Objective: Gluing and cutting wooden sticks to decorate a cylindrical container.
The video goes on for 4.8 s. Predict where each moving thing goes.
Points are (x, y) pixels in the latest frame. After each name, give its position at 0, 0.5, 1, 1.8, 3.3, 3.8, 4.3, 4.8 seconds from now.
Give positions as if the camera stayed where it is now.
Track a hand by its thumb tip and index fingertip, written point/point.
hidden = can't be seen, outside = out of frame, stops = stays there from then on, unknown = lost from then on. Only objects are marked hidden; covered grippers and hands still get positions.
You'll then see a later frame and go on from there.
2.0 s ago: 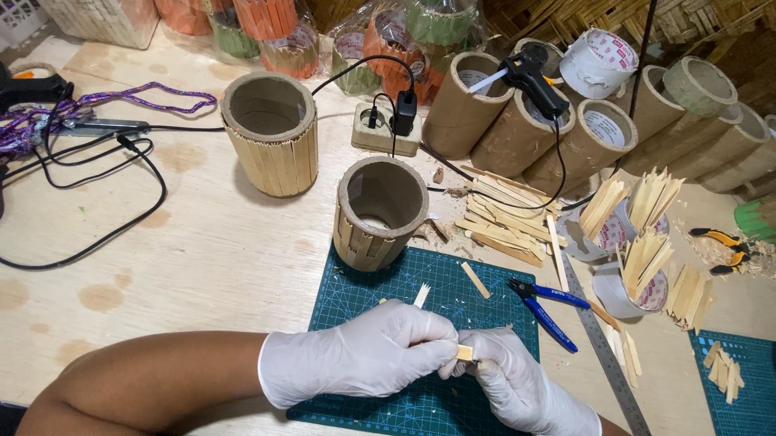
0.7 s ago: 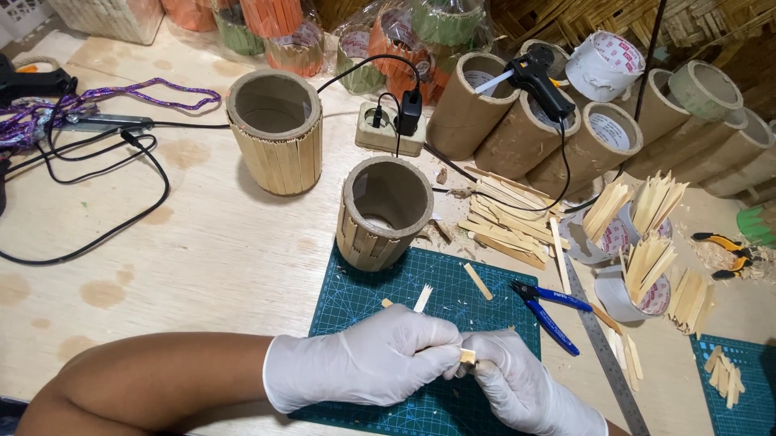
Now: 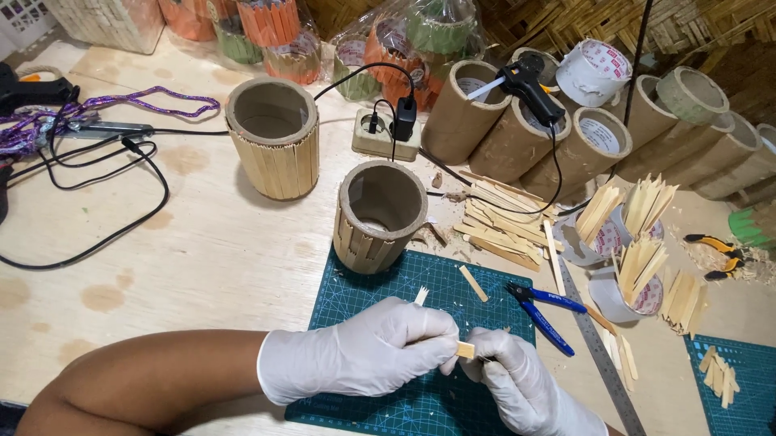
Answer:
small metal cutter: (485, 360) (474, 361) (473, 364) (468, 372) (478, 359) stops
left hand: (456, 345)/(446, 374) (454, 350)/(439, 377) (450, 350)/(438, 380) (447, 357)/(434, 384) (453, 348)/(428, 372) (456, 349)/(440, 377) stops
right hand: (489, 365)/(460, 358) (476, 367)/(454, 351) (474, 366)/(447, 359) (461, 372)/(436, 372) (495, 368)/(466, 363) (467, 365)/(450, 348) (465, 362)/(447, 356) (463, 363)/(445, 358)

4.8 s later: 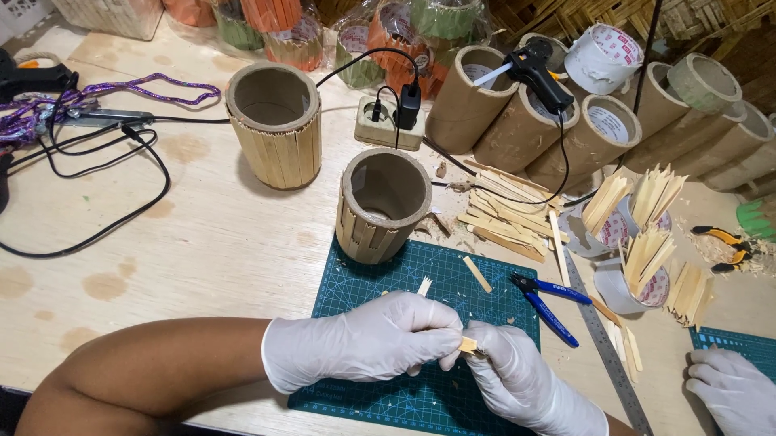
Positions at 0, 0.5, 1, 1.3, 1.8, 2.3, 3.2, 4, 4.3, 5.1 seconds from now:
flat wooden craft stick with notched tip: (467, 345) (467, 348) (467, 350) (467, 350) (473, 368) (466, 356) (462, 361) (461, 367) (466, 368) (465, 339)
small metal cutter: (480, 354) (478, 356) (476, 358) (475, 359) (481, 377) (474, 364) (470, 367) (468, 373) (475, 373) (478, 348)
left hand: (461, 339)/(446, 367) (457, 342)/(444, 371) (457, 343)/(444, 371) (458, 343)/(444, 372) (464, 362)/(447, 387) (458, 348)/(440, 375) (453, 356)/(435, 379) (455, 362)/(437, 384) (459, 363)/(440, 385) (454, 342)/(441, 343)
right hand: (466, 352)/(448, 348) (464, 354)/(447, 359) (462, 356)/(447, 362) (459, 355)/(447, 361) (475, 374)/(452, 382) (477, 363)/(455, 372) (463, 366)/(440, 374) (460, 373)/(431, 367) (468, 374)/(443, 380) (484, 354)/(467, 345)

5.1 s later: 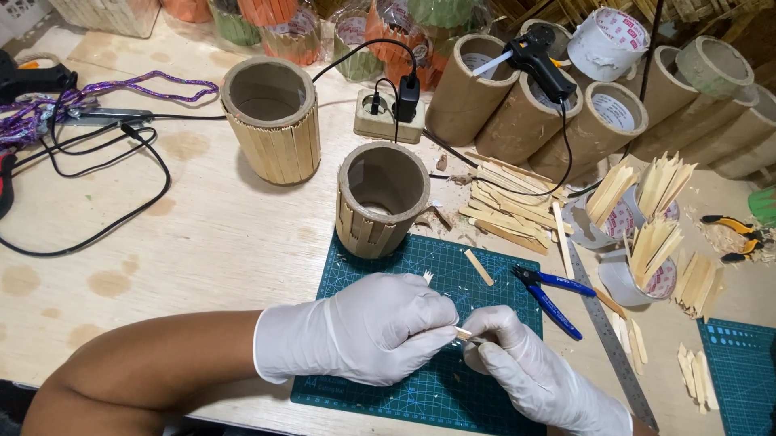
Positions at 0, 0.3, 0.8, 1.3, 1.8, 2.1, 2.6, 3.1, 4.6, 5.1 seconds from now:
flat wooden craft stick with notched tip: (462, 333) (461, 336) (456, 341) (458, 323) (457, 322) (459, 328) (462, 331) (463, 336) (462, 343) (462, 350)
small metal cutter: (477, 342) (474, 341) (472, 343) (504, 332) (501, 339) (490, 341) (479, 337) (477, 340) (473, 349) (473, 355)
left hand: (450, 336)/(438, 337) (451, 341)/(426, 344) (450, 339)/(429, 344) (454, 319)/(436, 340) (452, 316)/(436, 338) (453, 323)/(432, 336) (456, 328)/(440, 353) (457, 330)/(441, 355) (454, 337)/(437, 361) (454, 343)/(438, 366)
right hand: (483, 348)/(466, 339) (481, 345)/(465, 341) (480, 338)/(461, 345) (486, 333)/(475, 316) (483, 337)/(469, 321) (475, 341)/(458, 325) (469, 334)/(450, 330) (465, 338)/(440, 341) (457, 348)/(439, 347) (463, 359)/(448, 329)

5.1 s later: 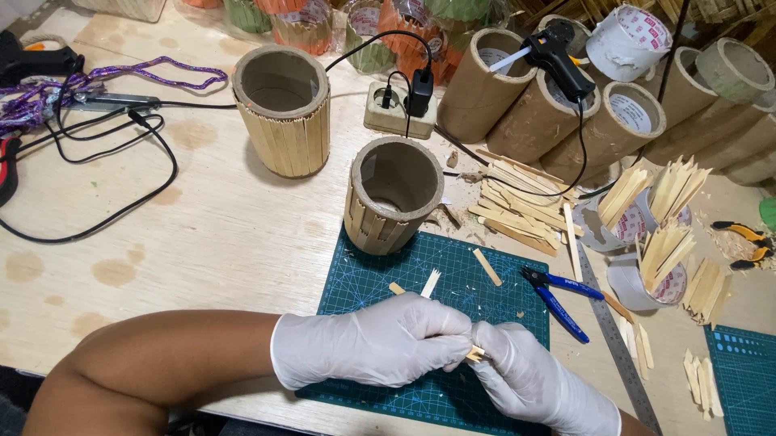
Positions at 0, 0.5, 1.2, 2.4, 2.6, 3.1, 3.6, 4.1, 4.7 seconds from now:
flat wooden craft stick with notched tip: (474, 352) (481, 370) (478, 363) (477, 365) (476, 366) (474, 365) (472, 364) (472, 362) (477, 328)
small metal cutter: (484, 357) (490, 372) (494, 364) (491, 368) (489, 367) (486, 368) (485, 365) (481, 364) (507, 342)
left hand: (466, 345)/(449, 368) (468, 361)/(450, 384) (461, 359)/(438, 367) (462, 362)/(437, 370) (462, 360)/(430, 367) (457, 358)/(437, 373) (461, 353)/(445, 377) (467, 353)/(453, 374) (469, 328)/(457, 332)
right hand: (473, 361)/(458, 330) (480, 372)/(459, 373) (485, 367)/(472, 370) (484, 373)/(468, 372) (482, 373)/(465, 366) (478, 375)/(464, 374) (474, 371)/(461, 372) (469, 368)/(442, 354) (519, 338)/(491, 322)

